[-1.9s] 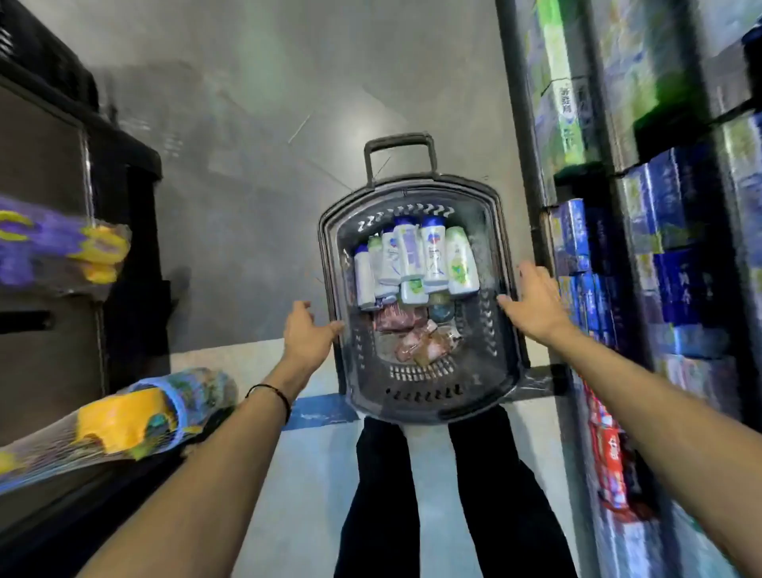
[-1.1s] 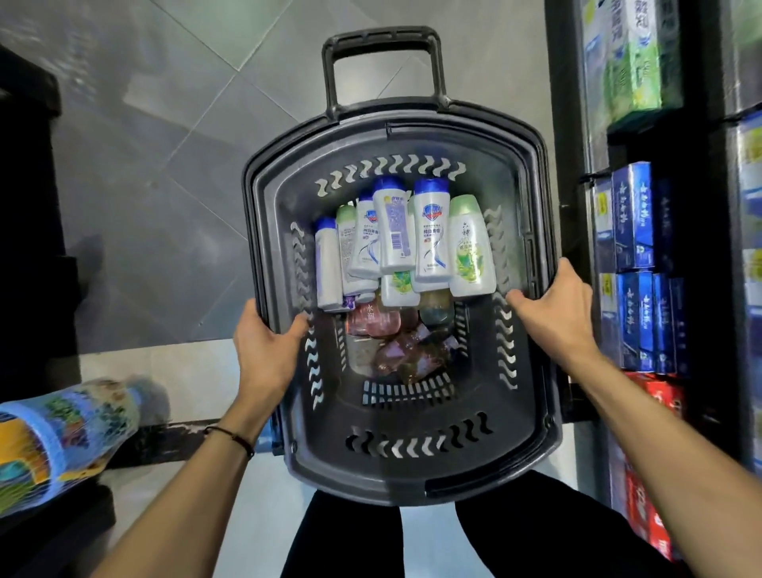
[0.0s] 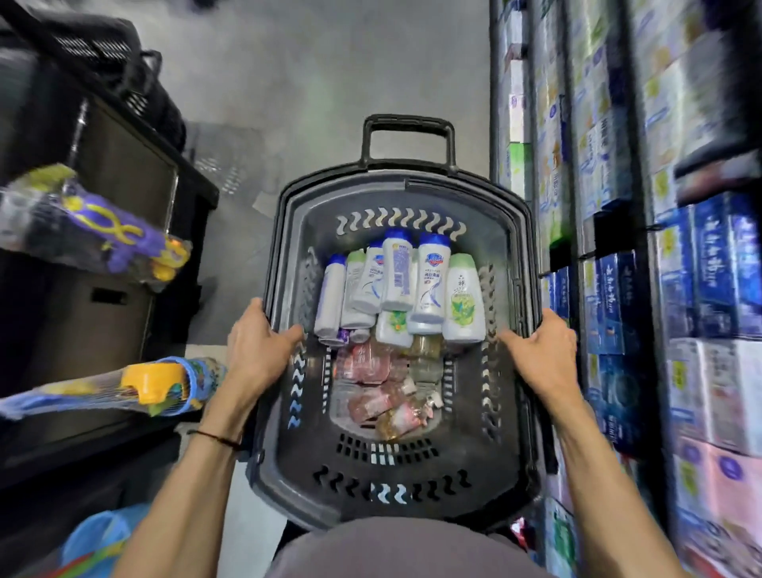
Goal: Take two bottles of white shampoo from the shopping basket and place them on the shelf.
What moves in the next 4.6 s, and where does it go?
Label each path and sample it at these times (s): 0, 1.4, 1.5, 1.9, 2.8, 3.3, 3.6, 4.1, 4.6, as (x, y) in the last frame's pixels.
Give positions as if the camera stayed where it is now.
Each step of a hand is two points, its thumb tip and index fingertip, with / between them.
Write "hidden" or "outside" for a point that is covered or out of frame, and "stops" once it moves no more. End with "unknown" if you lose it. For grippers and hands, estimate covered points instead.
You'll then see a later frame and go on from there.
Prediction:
black shopping basket: (396, 352) outside outside outside outside outside outside outside outside
white shampoo bottle with blue cap: (396, 269) outside outside outside outside outside outside outside outside
white shampoo bottle with blue cap: (431, 278) outside outside outside outside outside outside outside outside
white shampoo bottle with blue cap: (330, 296) outside outside outside outside outside outside outside outside
white shampoo bottle with blue cap: (371, 278) outside outside outside outside outside outside outside outside
green-capped shampoo bottle with leaf label: (354, 290) outside outside outside outside outside outside outside outside
green-capped shampoo bottle with leaf label: (463, 299) outside outside outside outside outside outside outside outside
left hand: (303, 322)/(271, 322) outside outside outside outside outside outside outside outside
right hand: (505, 326)/(532, 322) outside outside outside outside outside outside outside outside

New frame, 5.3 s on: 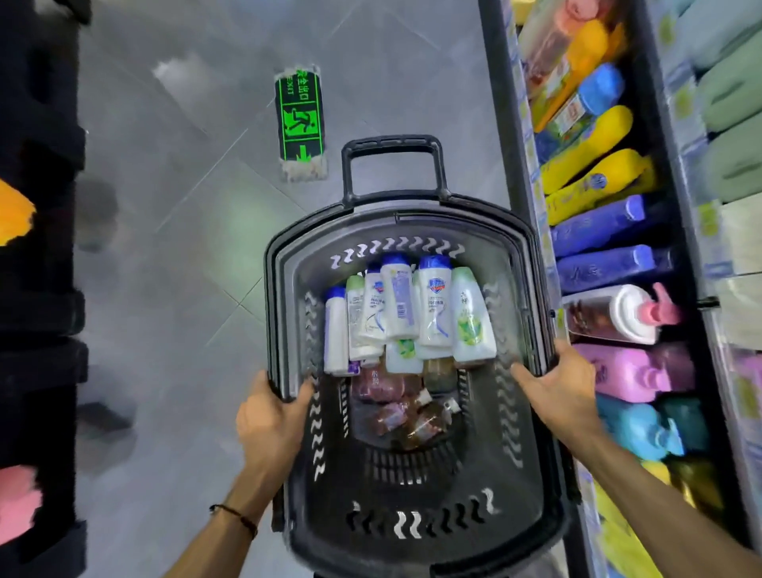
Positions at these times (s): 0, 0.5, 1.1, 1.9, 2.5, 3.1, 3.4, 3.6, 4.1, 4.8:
white shampoo bottle with blue cap: (399, 297) (399, 298) (401, 297) (396, 295) (358, 328) (357, 322) (347, 225) hidden hidden hidden
white shampoo bottle with blue cap: (436, 301) (434, 304) (436, 307) (436, 307) (427, 303) (452, 303) (664, 176) hidden hidden hidden
green-capped shampoo bottle with leaf label: (357, 317) (358, 317) (358, 290) (358, 290) hidden hidden hidden hidden hidden hidden
left hand: (310, 376)/(286, 382) (317, 388)/(289, 395) (400, 317)/(379, 292) (408, 305)/(380, 287) (358, 338)/(369, 322) (387, 334)/(377, 318) (433, 269)/(388, 255) unknown
right hand: (509, 361)/(538, 350) (507, 370)/(543, 369) (465, 329)/(474, 291) (444, 324)/(452, 289) (413, 315)/(442, 273) (436, 324)/(464, 280) (564, 254)/(653, 130) unknown

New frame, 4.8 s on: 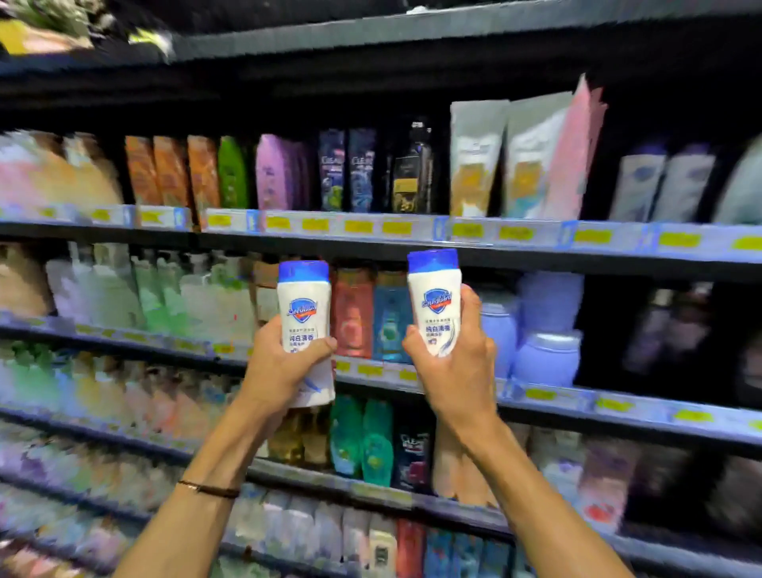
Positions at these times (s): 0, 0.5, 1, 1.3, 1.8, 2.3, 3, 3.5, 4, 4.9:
white shampoo bottle with blue cap: (306, 333) (671, 291) outside (734, 136) (677, 176) (667, 183) (656, 186) (657, 186) (657, 186) hidden
white shampoo bottle with blue cap: (437, 319) outside outside outside outside outside (724, 181) (717, 186) (733, 185) hidden
left hand: (339, 344)/(321, 333) (721, 307)/(683, 292) outside outside/(733, 133) (697, 192)/(675, 187) (684, 204)/(668, 197) (655, 192)/(628, 186) (679, 226)/(629, 235) (684, 230)/(635, 242) (322, 398)/(276, 388)
right hand: (410, 330)/(447, 288) outside outside outside outside (756, 173)/outside (703, 197)/(705, 185) (709, 202)/(704, 193) (723, 194)/(728, 197) (412, 367)/(396, 332)

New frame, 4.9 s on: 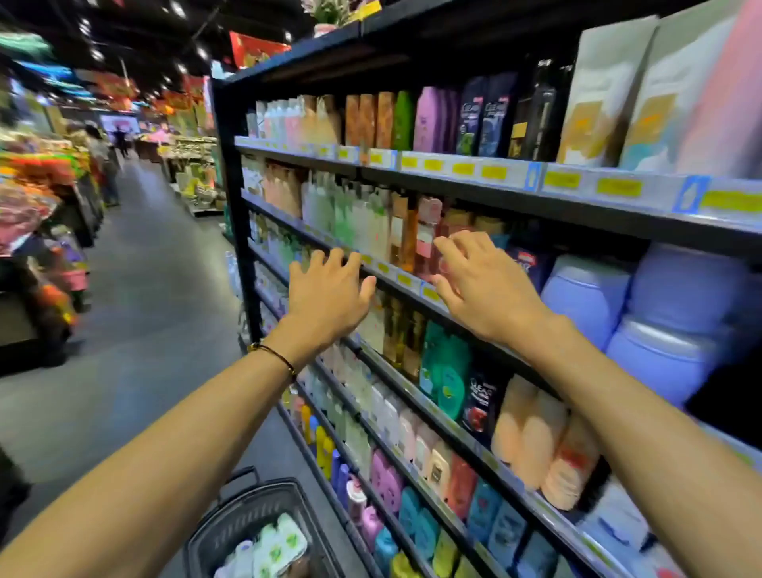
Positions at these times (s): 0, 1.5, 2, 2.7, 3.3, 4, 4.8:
white shampoo bottle with blue cap: hidden outside outside outside outside (224, 577) (224, 466)
white shampoo bottle with blue cap: hidden (236, 544) (236, 544) (238, 545) (267, 525) (267, 516) (257, 435)
left hand: (364, 281)/(346, 268) (203, 523)/(193, 520) outside/(193, 565) outside/(191, 565) outside/(224, 567) outside/(213, 574) (219, 464)/(226, 462)
right hand: (425, 278)/(432, 252) (262, 501)/(261, 490) (238, 559)/(248, 545) (234, 567)/(249, 555) (268, 541)/(272, 535) (267, 533)/(269, 529) (256, 455)/(261, 444)

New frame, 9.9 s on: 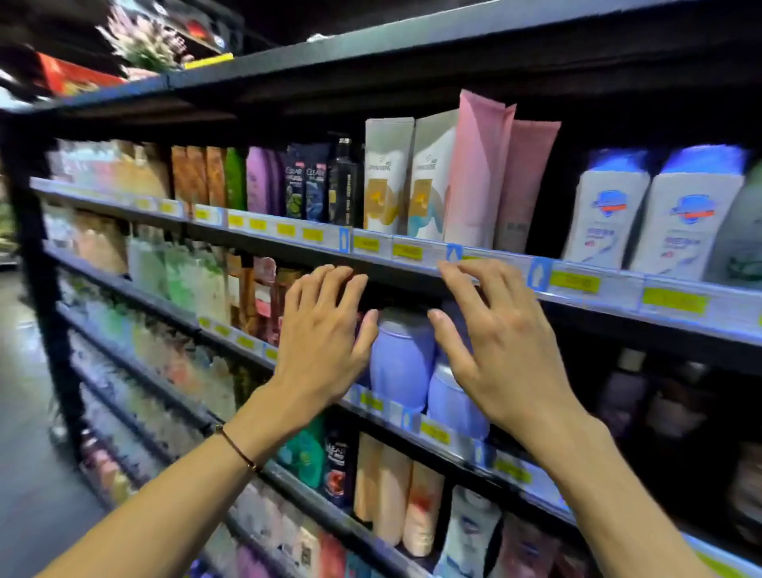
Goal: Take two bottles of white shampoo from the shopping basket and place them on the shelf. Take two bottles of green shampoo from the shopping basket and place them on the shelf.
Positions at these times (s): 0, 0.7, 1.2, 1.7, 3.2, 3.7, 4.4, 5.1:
green-capped shampoo bottle with leaf label: hidden outside outside outside outside outside (33, 563) (29, 403)
left hand: (371, 313)/(359, 284) outside outside outside outside outside outside outside
right hand: (442, 311)/(450, 266) (29, 515)/(36, 478) outside outside outside outside (30, 530)/(28, 539) (28, 360)/(17, 371)

